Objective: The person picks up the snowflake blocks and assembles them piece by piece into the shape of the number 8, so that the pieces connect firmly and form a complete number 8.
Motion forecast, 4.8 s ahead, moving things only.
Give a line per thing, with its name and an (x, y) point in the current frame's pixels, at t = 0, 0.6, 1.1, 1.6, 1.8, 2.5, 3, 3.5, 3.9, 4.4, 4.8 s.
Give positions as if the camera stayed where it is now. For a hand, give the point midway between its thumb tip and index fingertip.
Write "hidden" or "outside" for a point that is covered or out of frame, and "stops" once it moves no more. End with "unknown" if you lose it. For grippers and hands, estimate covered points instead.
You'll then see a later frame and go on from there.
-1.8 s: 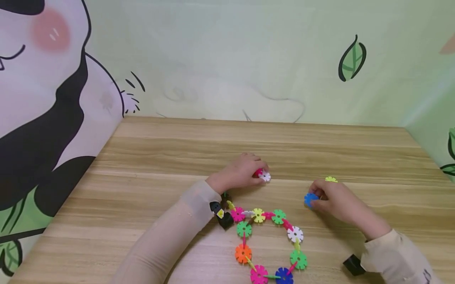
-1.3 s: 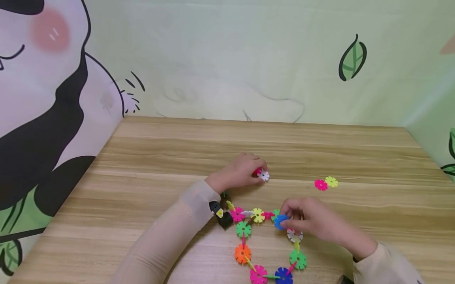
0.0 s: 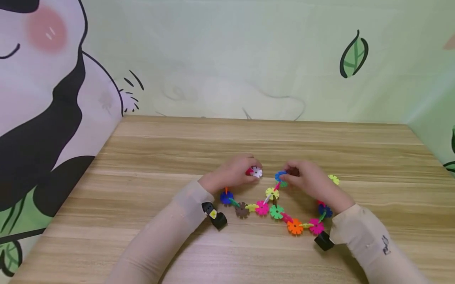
light blue snowflake block: (281, 177) (267, 173) (267, 173) (264, 175) (263, 177) (261, 178) (260, 177) (259, 177) (258, 175) (258, 173) (257, 171)
pink snowflake block: (322, 183) (322, 183) (322, 183) (322, 183) (322, 183) (322, 183) (322, 183) (320, 172) (281, 174) (268, 175) (265, 172)
right hand: (274, 176) (262, 174) (262, 175) (260, 176) (267, 173) (309, 178) (312, 182) (310, 170) (277, 169) (264, 169) (263, 166)

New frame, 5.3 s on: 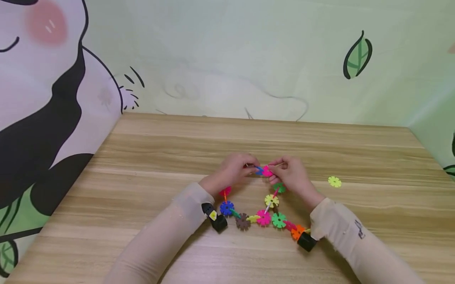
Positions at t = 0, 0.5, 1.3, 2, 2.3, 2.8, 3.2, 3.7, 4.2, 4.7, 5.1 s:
light blue snowflake block: (259, 170) (259, 172) (259, 173) (259, 175) (258, 175) (255, 175) (255, 177) (250, 176) (248, 174) stops
pink snowflake block: (267, 171) (266, 173) (267, 175) (267, 176) (266, 177) (264, 177) (262, 179) (257, 179) (255, 177) stops
yellow snowflake block: (334, 181) (334, 181) (334, 181) (334, 181) (334, 181) (334, 181) (334, 181) (333, 180) (336, 179) (316, 163) (284, 169)
left hand: (254, 168) (254, 170) (254, 172) (256, 172) (255, 173) (258, 173) (259, 178) (256, 178) (253, 176) stops
right hand: (263, 165) (262, 168) (259, 173) (259, 175) (257, 176) (261, 173) (294, 165) (323, 178) (327, 173) (309, 163) (282, 169)

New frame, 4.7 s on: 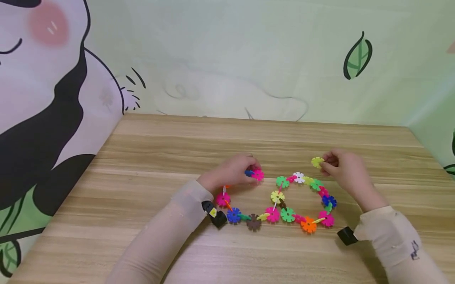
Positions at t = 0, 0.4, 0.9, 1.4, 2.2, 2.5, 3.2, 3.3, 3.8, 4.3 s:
yellow snowflake block: (317, 163) (286, 169) (268, 176) (266, 177) (266, 177) (266, 176) (262, 177) (263, 178) (264, 182) (263, 184)
right hand: (310, 163) (283, 168) (264, 174) (262, 176) (264, 179) (263, 178) (262, 174) (267, 175) (271, 189) (271, 188)

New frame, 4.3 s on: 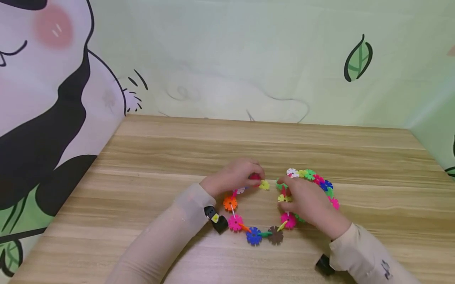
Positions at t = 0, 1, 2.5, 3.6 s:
multicolored snowflake block chain: (284, 200) (280, 188) (274, 186) (274, 186)
right hand: (272, 189) (270, 184) (266, 183) (264, 183)

